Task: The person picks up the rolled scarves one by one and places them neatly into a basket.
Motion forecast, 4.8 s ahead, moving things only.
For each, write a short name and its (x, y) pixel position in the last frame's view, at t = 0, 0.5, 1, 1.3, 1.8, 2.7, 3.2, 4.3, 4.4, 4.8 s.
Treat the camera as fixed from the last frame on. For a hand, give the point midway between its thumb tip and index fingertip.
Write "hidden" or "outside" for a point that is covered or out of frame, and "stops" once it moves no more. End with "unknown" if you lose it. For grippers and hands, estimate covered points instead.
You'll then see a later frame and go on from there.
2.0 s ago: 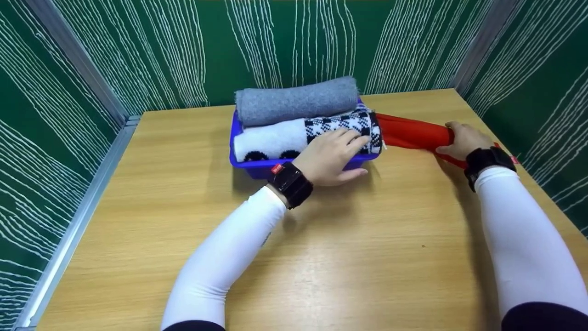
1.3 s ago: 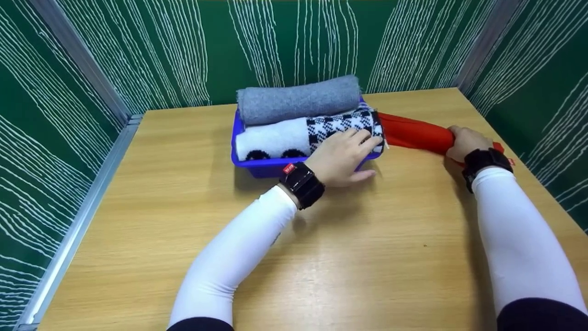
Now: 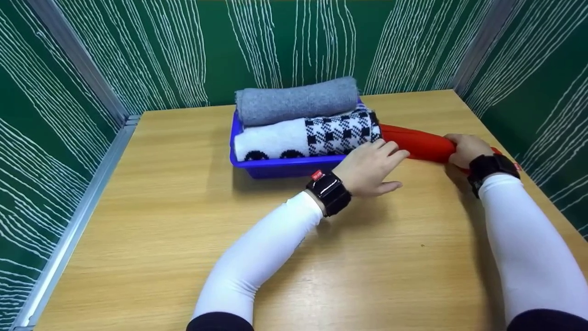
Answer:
rolled red scarf: (435, 148) (435, 153) (435, 156) (435, 159) (433, 162) (432, 168) (432, 170) (428, 174) stops
left hand: (416, 168) (425, 177) (427, 178) (424, 178) (421, 179) (417, 176) (415, 172) (404, 171) (403, 171) (398, 176)
right hand: (460, 149) (459, 155) (459, 160) (460, 161) (458, 164) (460, 168) (460, 168) (456, 173) stops

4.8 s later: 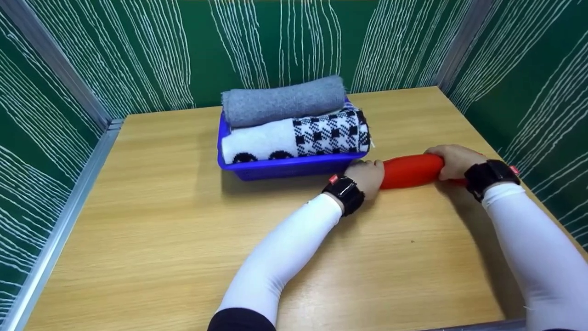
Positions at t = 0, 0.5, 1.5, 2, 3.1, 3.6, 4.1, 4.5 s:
rolled red scarf: (414, 170) (416, 170) (417, 165) (419, 162) (421, 152) (421, 146) (418, 139) (414, 134)
left hand: (386, 173) (389, 176) (394, 180) (397, 180) (398, 174) (398, 169) (392, 159) (387, 153)
right hand: (443, 169) (447, 166) (448, 157) (450, 153) (447, 139) (450, 133) (448, 125) (447, 121)

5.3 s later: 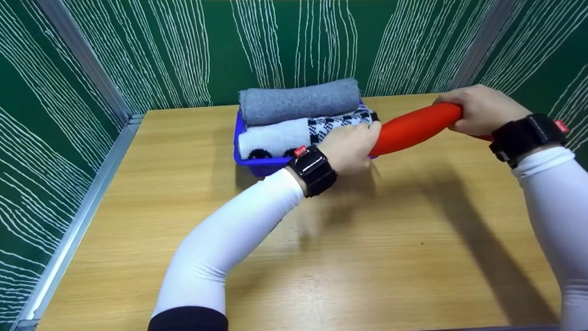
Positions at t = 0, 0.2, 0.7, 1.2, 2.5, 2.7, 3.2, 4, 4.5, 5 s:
rolled red scarf: (414, 128) (409, 124) (399, 118) (384, 113) (356, 101) (352, 100) (342, 97) (322, 96) (315, 95) (309, 99)
left hand: (384, 144) (381, 139) (366, 131) (352, 127) (322, 112) (319, 108) (310, 103) (290, 98) (285, 98) (280, 101)
right hand: (453, 117) (450, 114) (443, 109) (434, 104) (408, 91) (404, 89) (394, 87) (370, 87) (364, 89) (357, 93)

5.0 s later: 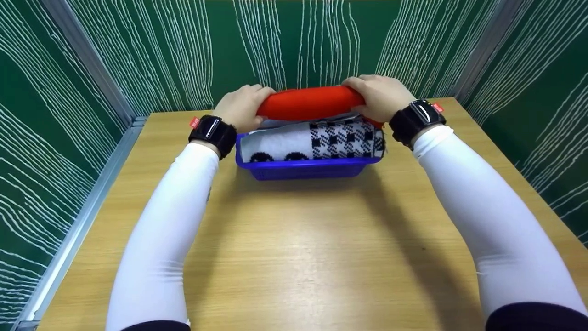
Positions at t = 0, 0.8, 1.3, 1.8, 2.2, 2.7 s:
left hand: (282, 105) (280, 111) stops

